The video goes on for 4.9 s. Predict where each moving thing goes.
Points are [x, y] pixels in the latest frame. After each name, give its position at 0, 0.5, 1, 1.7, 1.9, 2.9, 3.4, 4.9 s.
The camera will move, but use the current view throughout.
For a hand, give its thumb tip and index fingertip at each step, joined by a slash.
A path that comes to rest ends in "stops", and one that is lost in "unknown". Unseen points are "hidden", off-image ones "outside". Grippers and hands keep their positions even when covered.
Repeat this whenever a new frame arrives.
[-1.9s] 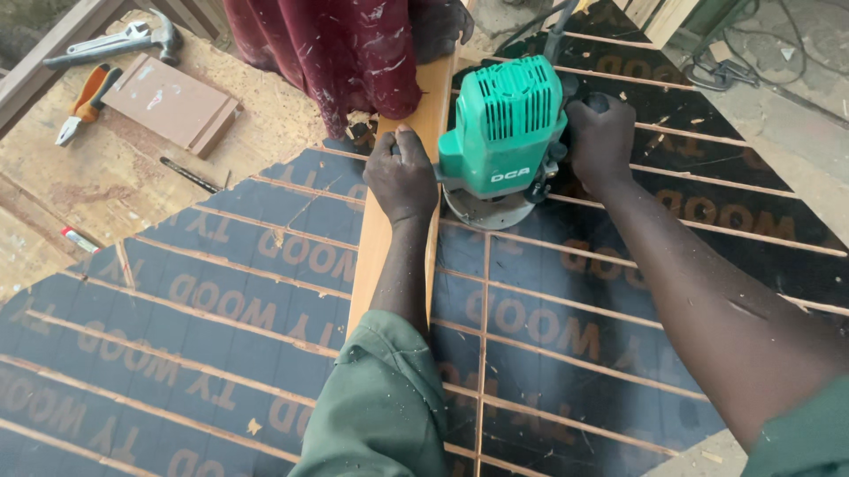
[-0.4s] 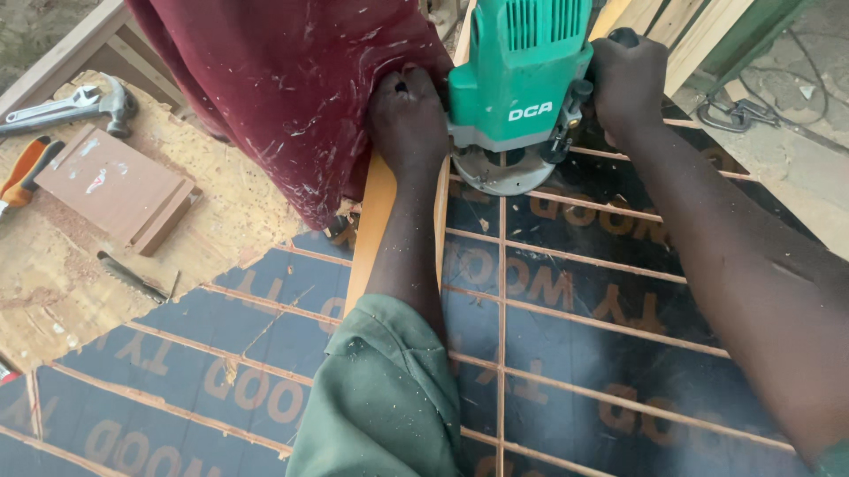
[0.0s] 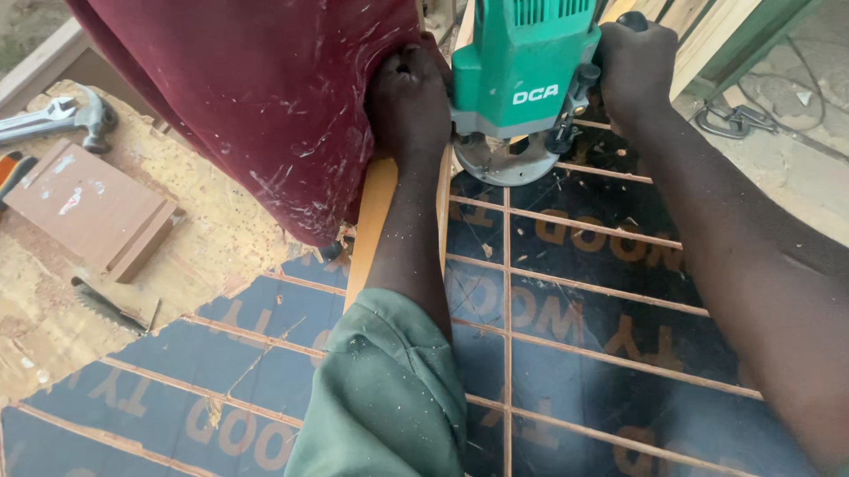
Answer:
green DCA electric router: [525, 69] [536, 110] [547, 361] outside outside outside outside outside
left hand: [411, 52]/[422, 80] [416, 90]/[411, 103] [380, 385]/[399, 385] outside outside outside outside outside
right hand: [600, 38]/[638, 54] [628, 81]/[668, 101] [668, 309]/[664, 324] outside outside outside outside outside

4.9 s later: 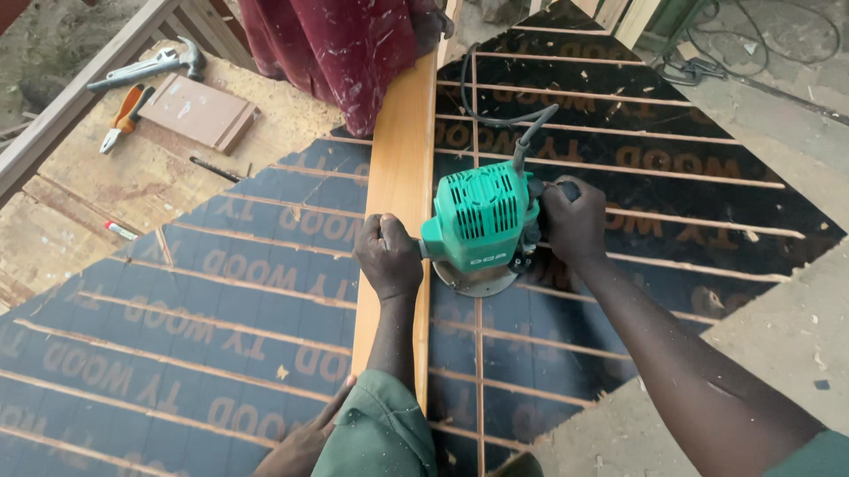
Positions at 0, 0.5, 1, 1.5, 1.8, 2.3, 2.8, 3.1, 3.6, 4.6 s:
green DCA electric router: [478, 223] [475, 130] [476, 46] [476, 1] outside [486, 13] [508, 105] [535, 172] [595, 270] [595, 275]
long light wooden plank: [397, 238] [397, 238] [397, 238] [397, 238] [397, 238] [397, 238] [397, 238] [397, 238] [397, 238] [392, 264]
left hand: [382, 219]/[396, 237] [387, 126]/[395, 146] [398, 51]/[404, 65] [411, 1]/[411, 4] outside [410, 1]/[414, 13] [414, 85]/[423, 105] [436, 157]/[444, 178] [488, 268]/[491, 290] [436, 453]/[366, 415]
right hand: [551, 189]/[552, 207] [540, 99]/[540, 119] [532, 20]/[546, 36] outside outside outside/[533, 0] [563, 86]/[563, 96] [589, 131]/[600, 152] [650, 209]/[664, 238] [678, 237]/[674, 247]

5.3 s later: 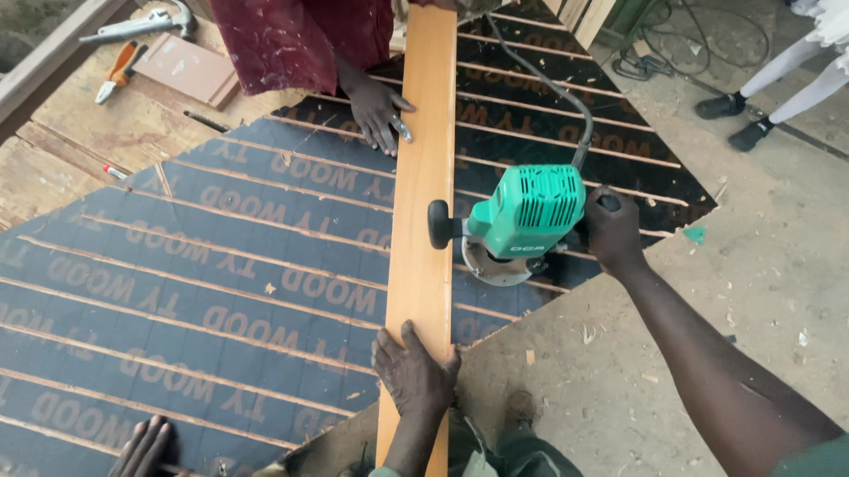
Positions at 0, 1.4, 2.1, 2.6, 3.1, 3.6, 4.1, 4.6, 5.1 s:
green DCA electric router: [527, 217] [497, 245] [501, 236] [499, 239] [507, 242] [503, 210] [517, 225] [500, 223] [499, 231]
long light wooden plank: [422, 225] [396, 212] stops
left hand: [453, 348]/[405, 327] [418, 231]/[409, 242] [417, 206]/[439, 223] [418, 210]/[431, 228] [414, 238]/[426, 251] [415, 204]/[419, 226] [431, 214]/[446, 230] [411, 198]/[423, 222] [418, 217]/[418, 221]
right hand: [584, 198]/[591, 215] [575, 268]/[565, 287] [548, 277]/[547, 280] [578, 262]/[576, 284] [567, 210]/[559, 231] [573, 194]/[565, 213] [593, 204]/[580, 216] [568, 210]/[556, 213] [549, 213]/[549, 222]

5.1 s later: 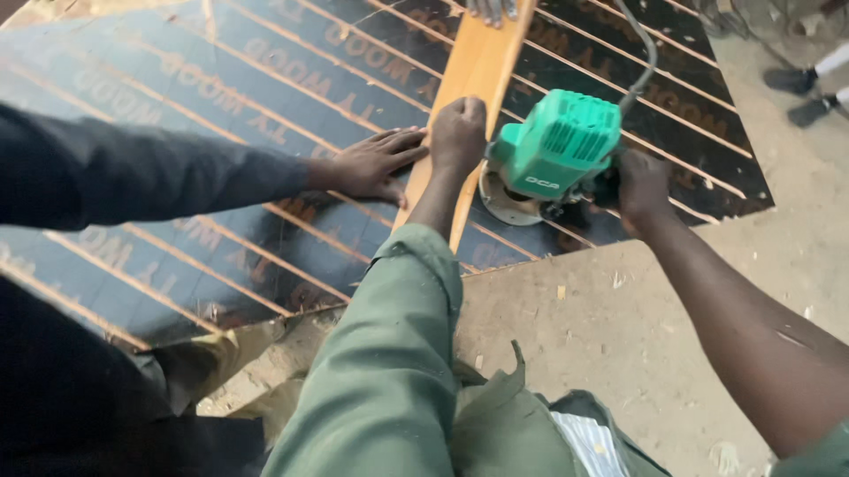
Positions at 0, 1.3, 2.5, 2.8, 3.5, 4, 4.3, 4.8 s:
green DCA electric router: [554, 152] [556, 155] [562, 140] [587, 74] outside outside outside outside
left hand: [478, 110]/[474, 116] [475, 97]/[473, 122] [486, 84]/[492, 106] [517, 13]/[520, 38] outside outside outside outside
right hand: [612, 149]/[608, 161] [614, 170]/[614, 184] [630, 149]/[620, 162] [662, 81]/[648, 96] outside outside stops

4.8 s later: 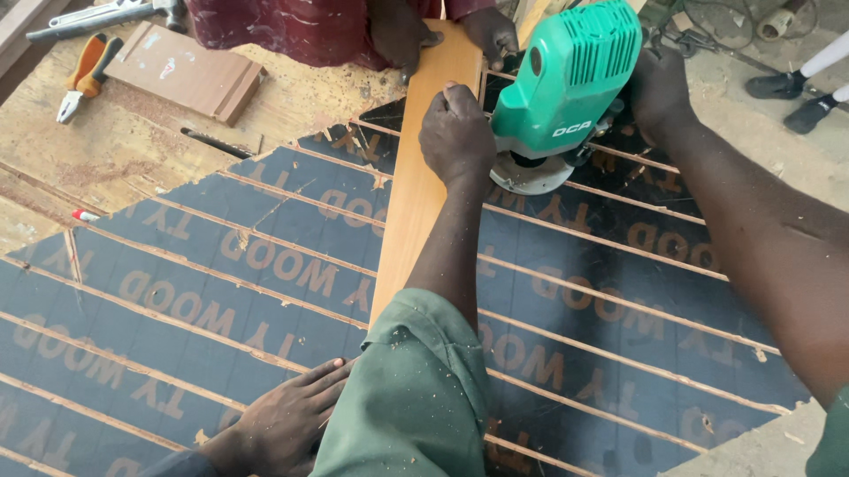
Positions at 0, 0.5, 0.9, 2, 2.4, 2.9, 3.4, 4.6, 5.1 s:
green DCA electric router: [562, 93] [560, 93] [565, 92] [550, 191] [546, 328] [528, 331] [545, 356] [554, 387] [549, 393]
long light wooden plank: [411, 225] [411, 225] [411, 225] [411, 225] [411, 225] [411, 225] [411, 225] [443, 218] [441, 219]
left hand: [446, 89]/[472, 110] [452, 87]/[458, 120] [454, 85]/[453, 116] [438, 166]/[437, 193] [427, 296]/[436, 318] [416, 283]/[420, 283] [424, 281]/[428, 304] outside/[366, 459] outside/[371, 451]
right hand: [616, 43]/[613, 79] [619, 43]/[619, 81] [620, 47]/[620, 88] [618, 197]/[632, 203] [653, 315]/[675, 348] [651, 344]/[676, 380] [652, 387]/[663, 423] [647, 436]/[661, 451] [646, 459]/[649, 461]

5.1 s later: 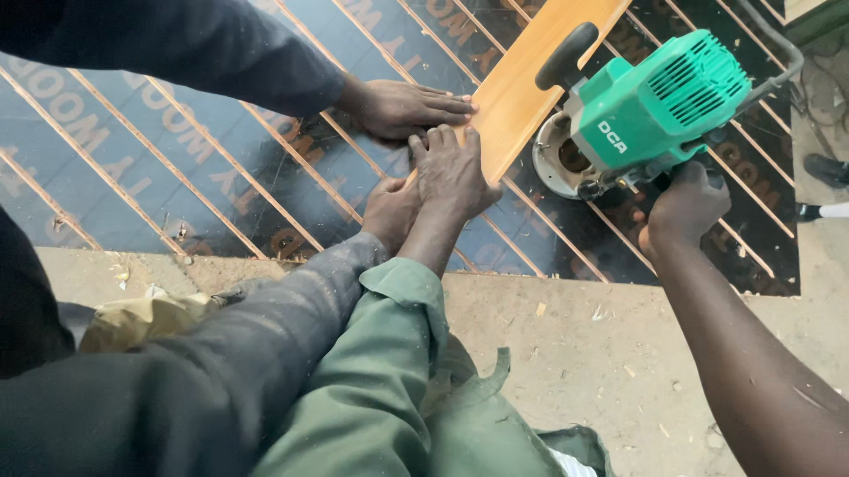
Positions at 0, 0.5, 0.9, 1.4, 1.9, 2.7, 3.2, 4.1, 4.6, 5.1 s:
green DCA electric router: [643, 113] [641, 108] [645, 107] [644, 118] outside outside outside outside outside outside
long light wooden plank: [520, 95] [521, 97] [527, 85] [526, 69] stops
left hand: [500, 185]/[470, 131] [502, 184]/[471, 131] [503, 178]/[479, 132] outside/[594, 27] outside outside outside outside outside outside
right hand: [685, 175]/[685, 179] [673, 176]/[682, 189] [685, 171]/[686, 185] [696, 164]/[681, 173] [788, 28]/[778, 41] outside outside outside outside/[794, 7] outside

